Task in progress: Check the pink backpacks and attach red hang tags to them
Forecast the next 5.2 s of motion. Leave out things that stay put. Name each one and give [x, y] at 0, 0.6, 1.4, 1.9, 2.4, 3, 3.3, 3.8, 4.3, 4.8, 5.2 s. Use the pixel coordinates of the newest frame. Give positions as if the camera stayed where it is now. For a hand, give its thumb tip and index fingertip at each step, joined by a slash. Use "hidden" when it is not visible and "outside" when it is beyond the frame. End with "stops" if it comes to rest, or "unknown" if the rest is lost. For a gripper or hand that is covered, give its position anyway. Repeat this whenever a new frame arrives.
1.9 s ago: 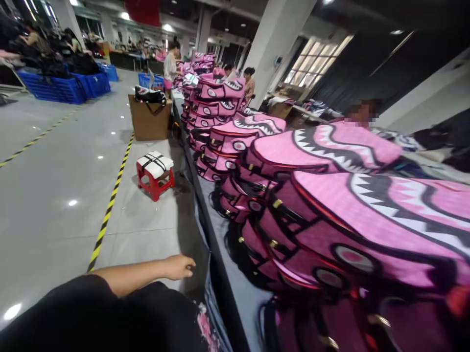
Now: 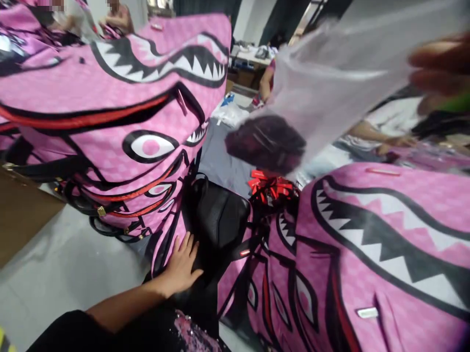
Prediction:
pink shark backpack: [209, 244] [188, 290] [180, 301] [181, 316] [191, 276] [186, 306] [182, 318] [181, 310] [185, 301] [184, 302] [182, 298]
clear plastic bag of tags: hidden [236, 206] [232, 218] stops
green pen-shaped tool: hidden [257, 230] [218, 338] [262, 343] [252, 313] [242, 280] [238, 318] [210, 331] [246, 312] [214, 270] [205, 260]
black and pink card tag: hidden hidden hidden hidden hidden hidden [221, 284] [229, 284] [235, 283] [205, 261] hidden
left hand: [200, 273]/[196, 245] [177, 291]/[183, 275] [166, 331]/[165, 310] [205, 293]/[204, 269] [211, 280]/[206, 265] [225, 267]/[221, 266] [221, 289]/[209, 278] [206, 294]/[203, 291] [205, 278]/[214, 266] [194, 268]/[197, 271] [194, 250]/[195, 232]

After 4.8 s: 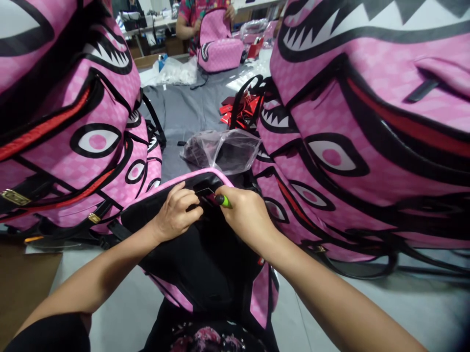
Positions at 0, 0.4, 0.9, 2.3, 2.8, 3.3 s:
pink shark backpack: [202, 249] [202, 249] [201, 246] [233, 268] hidden [189, 72]
green pen-shaped tool: [222, 200] [211, 200] [203, 193] outside hidden hidden
left hand: [198, 210]/[202, 211] [191, 196]/[181, 175] [186, 195]/[176, 183] unknown
right hand: [223, 203]/[214, 202] [215, 203]/[208, 205] [205, 198]/[195, 190] outside/[278, 339] unknown

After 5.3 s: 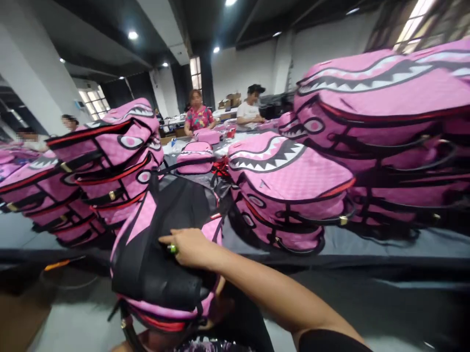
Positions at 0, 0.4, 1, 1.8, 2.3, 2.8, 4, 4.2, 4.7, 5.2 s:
pink shark backpack: [169, 249] [196, 237] [197, 238] [197, 236] [197, 228] [196, 226] [195, 224] [195, 223] [196, 223] [198, 230]
green pen-shaped tool: [173, 248] [207, 252] [246, 255] [237, 242] [241, 231] hidden [234, 228] [235, 226] [235, 227] [235, 232]
right hand: [184, 248]/[170, 238] [204, 248]/[193, 242] [238, 250]/[242, 238] [232, 241]/[233, 234] [239, 217]/[232, 228] unknown

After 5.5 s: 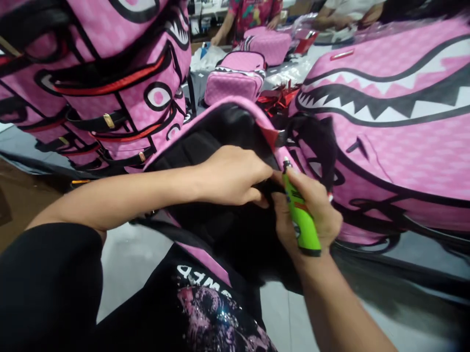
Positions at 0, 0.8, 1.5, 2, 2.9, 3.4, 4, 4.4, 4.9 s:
pink shark backpack: [224, 200] [247, 224] [245, 223] [238, 219] [231, 215] [234, 215] [238, 215] [240, 225] [239, 217]
green pen-shaped tool: [301, 215] [258, 223] [275, 200] [260, 195] [253, 196] [249, 194] [242, 199] [232, 202] [218, 194]
left hand: [260, 201]/[256, 186] [235, 185]/[259, 151] [236, 183]/[253, 155] [237, 180]/[251, 156] [240, 182]/[253, 157] [239, 180]/[253, 157] [212, 190]/[239, 156] [196, 185]/[223, 160] [196, 181]/[220, 158]
right hand: [267, 196]/[273, 175] [241, 215]/[242, 202] [257, 197]/[258, 189] [255, 197]/[248, 190] [245, 194]/[239, 189] [242, 192]/[240, 189] [236, 196]/[233, 192] [228, 200]/[226, 196] [210, 193]/[208, 190]

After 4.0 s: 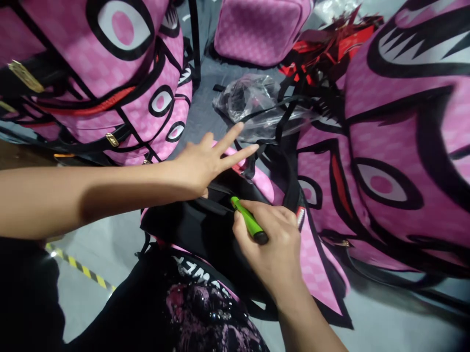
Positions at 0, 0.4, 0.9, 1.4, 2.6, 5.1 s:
pink shark backpack: [239, 235] [238, 235] [250, 233] [254, 237] [241, 235] [228, 216]
clear plastic bag of tags: [256, 106] [256, 106] [256, 106] [256, 106] [256, 106] [258, 121]
green pen-shaped tool: [248, 220] [234, 220] [214, 204] [211, 204] [203, 201] hidden
left hand: [209, 192]/[254, 149] [188, 183]/[228, 153] [188, 177]/[224, 147] [187, 176]/[223, 146] [187, 171]/[221, 144] [255, 72]/[250, 78]
right hand: [240, 213]/[237, 207] [228, 216]/[225, 209] [204, 202]/[202, 196] [201, 200]/[201, 193] [199, 197]/[196, 188] unknown

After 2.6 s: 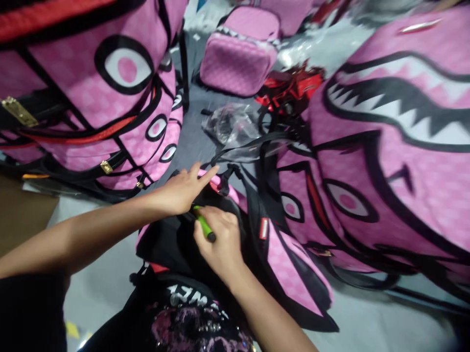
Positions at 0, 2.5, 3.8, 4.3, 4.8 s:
pink shark backpack: [235, 249] [221, 231] stops
clear plastic bag of tags: [237, 129] [246, 142] [224, 122] stops
green pen-shaped tool: [204, 225] hidden [286, 150] hidden hidden
black and pink card tag: hidden hidden [265, 143] [259, 136] hidden
left hand: [185, 193]/[218, 167] [240, 101]/[236, 106] [257, 141]/[257, 139] [241, 144]/[228, 147] [237, 215]/[233, 204]

